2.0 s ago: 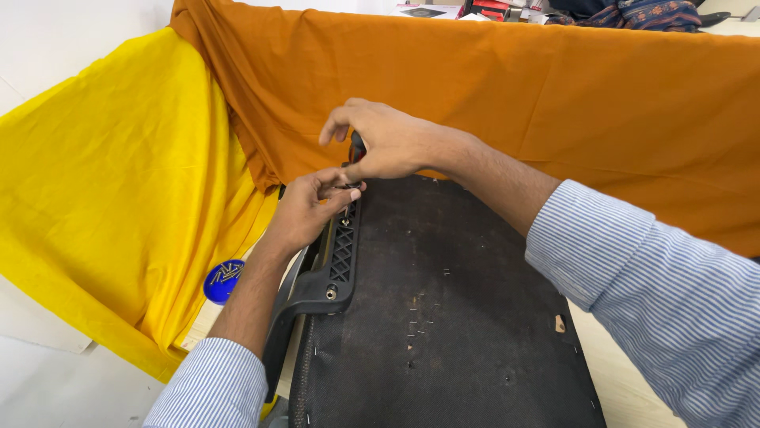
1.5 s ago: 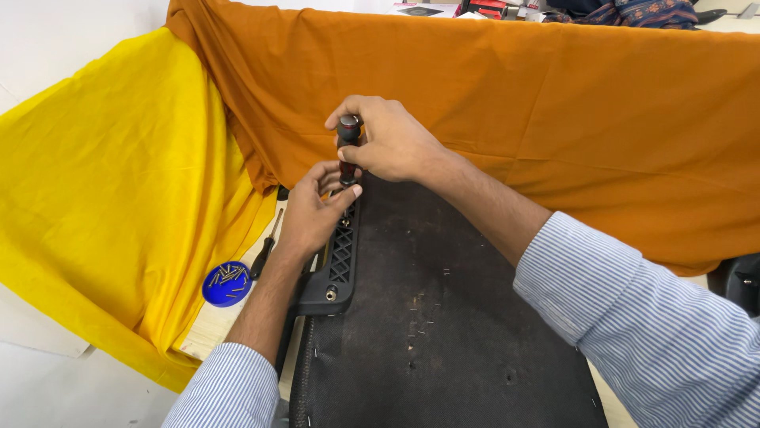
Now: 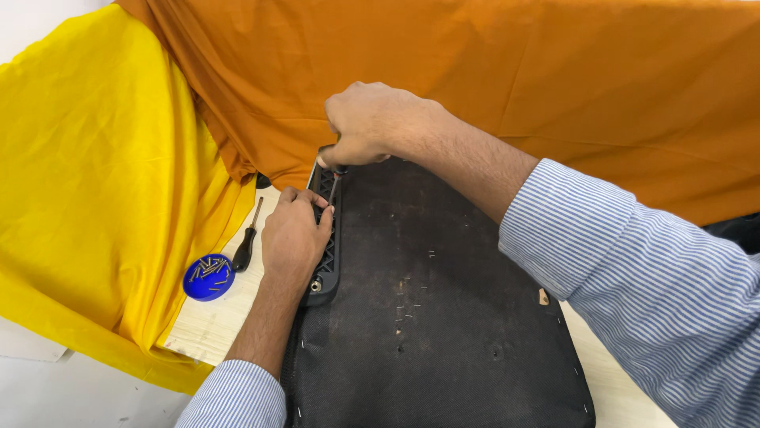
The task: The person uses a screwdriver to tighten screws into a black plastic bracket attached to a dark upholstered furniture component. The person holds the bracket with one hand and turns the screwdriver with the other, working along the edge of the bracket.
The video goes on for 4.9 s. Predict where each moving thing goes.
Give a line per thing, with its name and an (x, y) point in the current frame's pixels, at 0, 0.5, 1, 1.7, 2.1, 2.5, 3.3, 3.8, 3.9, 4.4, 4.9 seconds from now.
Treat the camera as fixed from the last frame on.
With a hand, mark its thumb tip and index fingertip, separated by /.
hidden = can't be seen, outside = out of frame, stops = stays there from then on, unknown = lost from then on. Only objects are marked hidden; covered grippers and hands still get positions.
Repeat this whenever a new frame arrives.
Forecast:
red and black screwdriver: (338, 169) (338, 155) (334, 160) (333, 163) (333, 166) (334, 165) (375, 176) (415, 237) (415, 238) (411, 236) (384, 234)
left hand: (331, 210)/(320, 206) (352, 237)/(306, 199) (346, 235)/(310, 218) (327, 211)/(319, 209) (335, 217)/(321, 209) (330, 213)/(321, 205) (333, 211)/(321, 205) (341, 200)/(326, 196) (339, 205)/(325, 202) (327, 213)/(313, 206) (330, 216)/(319, 210)
right hand: (338, 152)/(358, 151) (353, 155)/(333, 154) (351, 151)/(329, 148) (349, 155)/(328, 156) (338, 159)/(324, 149) (331, 155)/(338, 138) (390, 162)/(401, 162) (447, 233)/(439, 261) (445, 231)/(439, 256) (445, 239)/(429, 257) (417, 235)/(402, 235)

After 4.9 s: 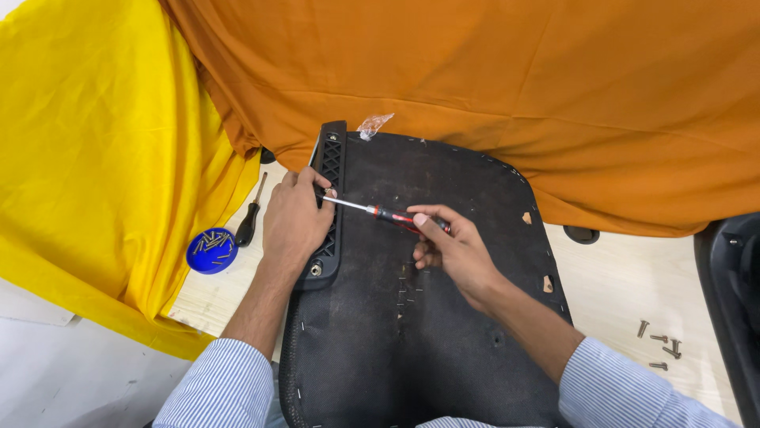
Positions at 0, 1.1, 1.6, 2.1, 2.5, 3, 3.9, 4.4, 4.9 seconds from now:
red and black screwdriver: (387, 215) (379, 156) (348, 132) (342, 131) (324, 131) (325, 136) (324, 122) (327, 122) (309, 127)
left hand: (333, 194)/(322, 187) (329, 189)/(327, 187) (329, 189)/(321, 185) (327, 190)/(318, 188) (329, 190)/(318, 187) (331, 191)/(322, 185) (333, 172)/(323, 168) (330, 174)/(317, 173) (318, 89)/(325, 82)
right hand: (421, 217)/(406, 217) (394, 126)/(404, 134) (356, 109)/(348, 90) (342, 107)/(341, 91) (330, 113)/(312, 102) (316, 118)/(323, 106) (310, 152)/(319, 136) (321, 156)/(324, 130) (313, 163)/(323, 156)

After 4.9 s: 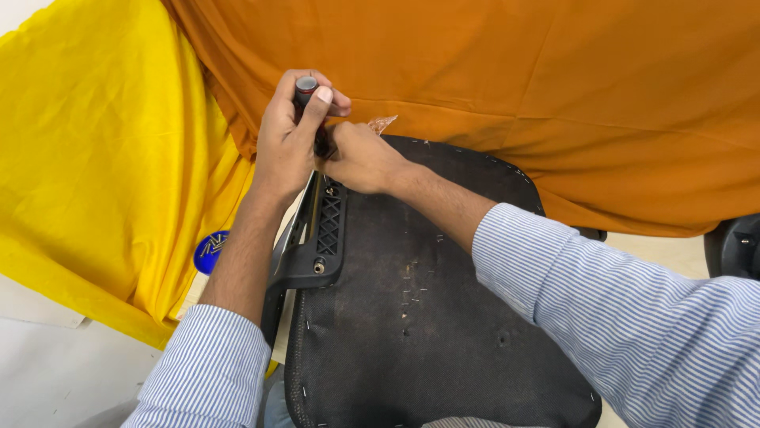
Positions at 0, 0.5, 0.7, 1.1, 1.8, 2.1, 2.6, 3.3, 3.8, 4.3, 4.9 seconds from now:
red and black screwdriver: (313, 128) (309, 126) (309, 124) (319, 125) (332, 112) (348, 112) (342, 118) (350, 126) (341, 133) (355, 133) (375, 145)
left hand: (322, 91)/(329, 84) (319, 89)/(312, 85) (297, 85)/(318, 86) (335, 88)/(328, 98) (349, 78)/(346, 94) (368, 73)/(365, 94) (355, 106)/(349, 101) (356, 125)/(363, 108) (361, 134)/(334, 119) (356, 150)/(346, 125) (326, 193)/(320, 179)
right hand: (318, 164)/(328, 157) (328, 186)/(331, 183) (335, 188)/(330, 185) (336, 190)/(333, 187) (331, 190)/(341, 187) (332, 192)/(343, 187) (331, 191)/(337, 183) (339, 186)/(343, 186) (335, 189)/(343, 183) (336, 183)/(347, 175) (333, 189)/(329, 186)

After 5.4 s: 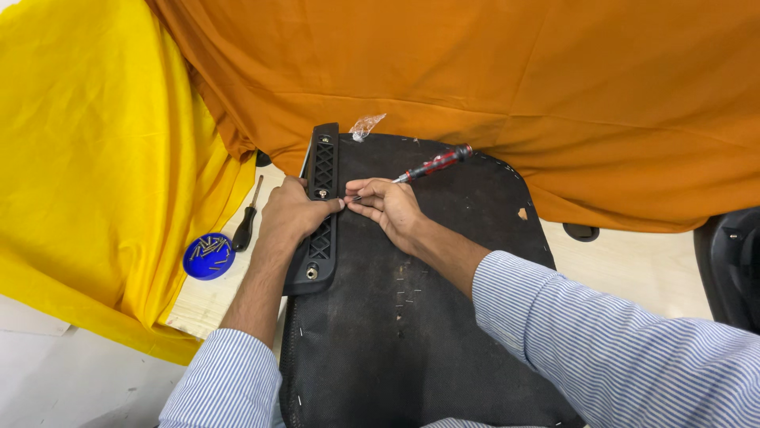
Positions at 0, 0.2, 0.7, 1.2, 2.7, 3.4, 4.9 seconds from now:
red and black screwdriver: (418, 172) (399, 163) (375, 163) (378, 160) (342, 133) (335, 124) (331, 130)
left hand: (339, 209)/(310, 199) (339, 200)/(299, 190) (326, 196)/(312, 190) (323, 192)/(311, 191) (328, 200)/(317, 192) stops
right hand: (366, 190)/(349, 186) (370, 196)/(352, 187) (353, 183)/(350, 201) (366, 177)/(360, 195) (324, 170)/(326, 173) (311, 104)/(329, 100) (340, 130)/(326, 118)

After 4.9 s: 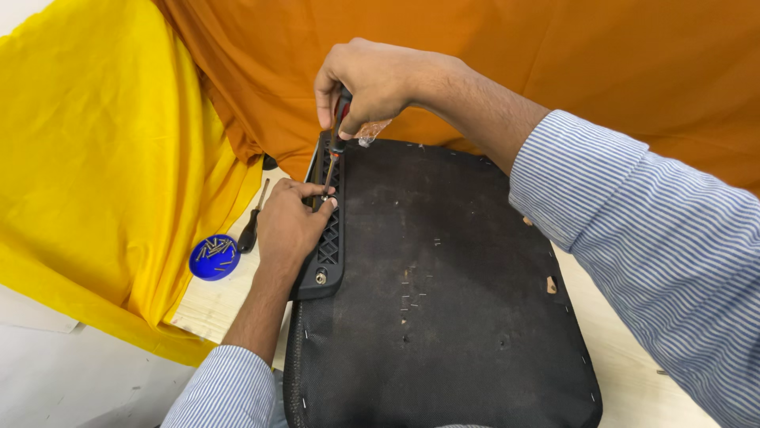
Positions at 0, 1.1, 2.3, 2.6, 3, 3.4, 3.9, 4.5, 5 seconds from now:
right hand: (348, 134)/(334, 123) (338, 140)/(318, 131) (337, 138)/(323, 112) (342, 142)/(317, 132) (335, 135)/(335, 126) (357, 141)/(341, 126) (340, 139)/(337, 122) (352, 139)/(329, 136) (343, 134)/(338, 116)

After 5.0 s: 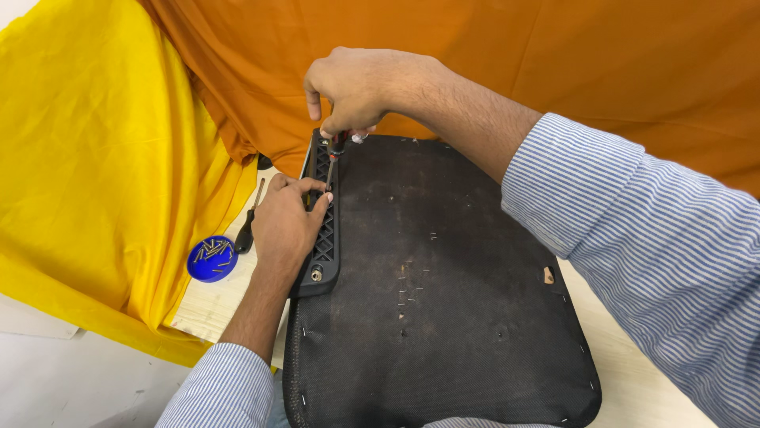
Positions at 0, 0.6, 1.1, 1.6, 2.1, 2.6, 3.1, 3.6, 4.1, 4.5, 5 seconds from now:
right hand: (335, 132)/(329, 114) (340, 140)/(325, 131) (332, 143)/(330, 118) (332, 146)/(326, 133) (337, 135)/(358, 132) (337, 143)/(329, 116) (321, 136)/(354, 136) (342, 140)/(324, 133) (329, 120)/(344, 129) (337, 140)/(321, 139) (352, 140)/(338, 139)

